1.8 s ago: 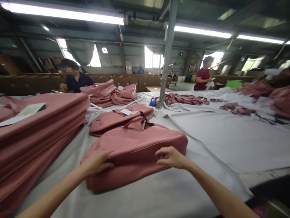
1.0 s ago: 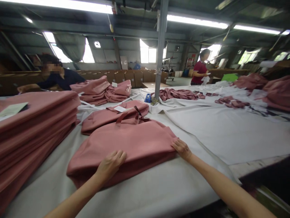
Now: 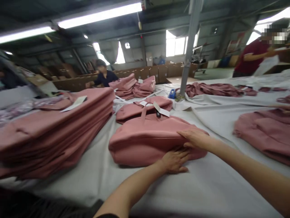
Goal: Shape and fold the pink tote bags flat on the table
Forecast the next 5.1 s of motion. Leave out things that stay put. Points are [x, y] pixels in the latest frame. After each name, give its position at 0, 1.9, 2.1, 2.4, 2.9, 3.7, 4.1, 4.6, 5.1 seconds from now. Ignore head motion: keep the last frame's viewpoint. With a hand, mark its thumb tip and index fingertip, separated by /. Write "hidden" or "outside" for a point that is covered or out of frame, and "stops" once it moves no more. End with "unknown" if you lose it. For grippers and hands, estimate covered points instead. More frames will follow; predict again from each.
pink tote bag with hang tags: [152, 139] [156, 144] [151, 144] [154, 145] [155, 143] [159, 145] [156, 144] stops
left hand: [187, 172]/[190, 156] [124, 159]/[125, 153] [118, 156]/[117, 152] [117, 165]/[115, 161] [114, 164]/[111, 156] [129, 141]/[124, 145] [129, 139]/[125, 143] [124, 153]/[123, 145] [118, 149]/[120, 149]

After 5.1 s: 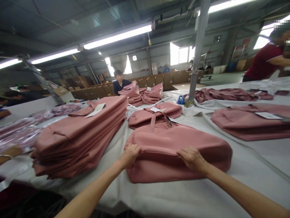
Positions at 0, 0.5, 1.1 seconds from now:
pink tote bag with hang tags: [174, 150] [170, 151] [163, 149]
left hand: [137, 153]/[138, 153] [139, 160]/[141, 156] [136, 169]/[143, 166]
right hand: [179, 155]/[178, 156] [191, 157]/[189, 158] unknown

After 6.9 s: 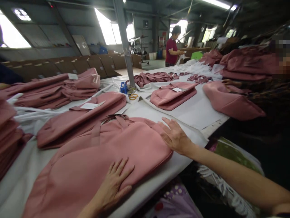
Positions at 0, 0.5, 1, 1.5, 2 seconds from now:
pink tote bag with hang tags: [104, 160] [123, 151] [120, 156] [118, 165] [124, 177]
left hand: [129, 187]/[133, 167] [131, 183]/[133, 165] [58, 200]/[30, 199] [61, 208]/[43, 202] outside/[98, 201]
right hand: [161, 134]/[158, 125] [151, 153]/[145, 143] [156, 137]/[163, 127] [158, 137]/[163, 126] [162, 155]/[157, 147]

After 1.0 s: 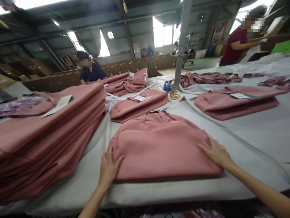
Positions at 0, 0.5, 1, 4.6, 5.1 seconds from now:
pink tote bag with hang tags: [161, 147] [159, 153] [164, 166] [149, 147] [147, 146]
left hand: [120, 155]/[109, 147] [121, 162]/[113, 152] [137, 187]/[141, 172] [123, 168]/[108, 164] [121, 161]/[119, 165]
right hand: [199, 144]/[209, 136] [203, 145]/[211, 135] [208, 166]/[202, 155] [144, 153]/[145, 156] [150, 156]/[148, 155]

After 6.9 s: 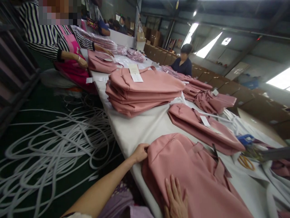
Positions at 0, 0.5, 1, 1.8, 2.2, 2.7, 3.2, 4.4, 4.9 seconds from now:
pink tote bag with hang tags: [190, 179] [197, 183] [186, 175] [180, 169] [177, 165] [177, 162] [176, 163] [205, 191] [219, 203]
left hand: [149, 153]/[150, 153] [171, 175]/[175, 159] [149, 150]/[148, 142] [157, 153]/[155, 154] [146, 148]/[146, 149] [155, 145]/[149, 149] [146, 148]/[145, 149] unknown
right hand: [170, 196]/[168, 181] [169, 197]/[172, 182] [163, 169]/[160, 156] [165, 167]/[163, 161] [170, 171]/[167, 162] [167, 177]/[163, 166] [163, 180]/[160, 168] outside outside

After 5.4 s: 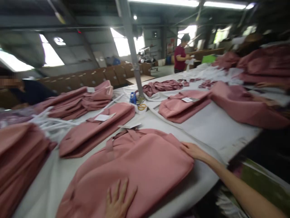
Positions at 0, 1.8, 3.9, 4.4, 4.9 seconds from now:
pink tote bag with hang tags: hidden [125, 177] [135, 171] [137, 170] [131, 175]

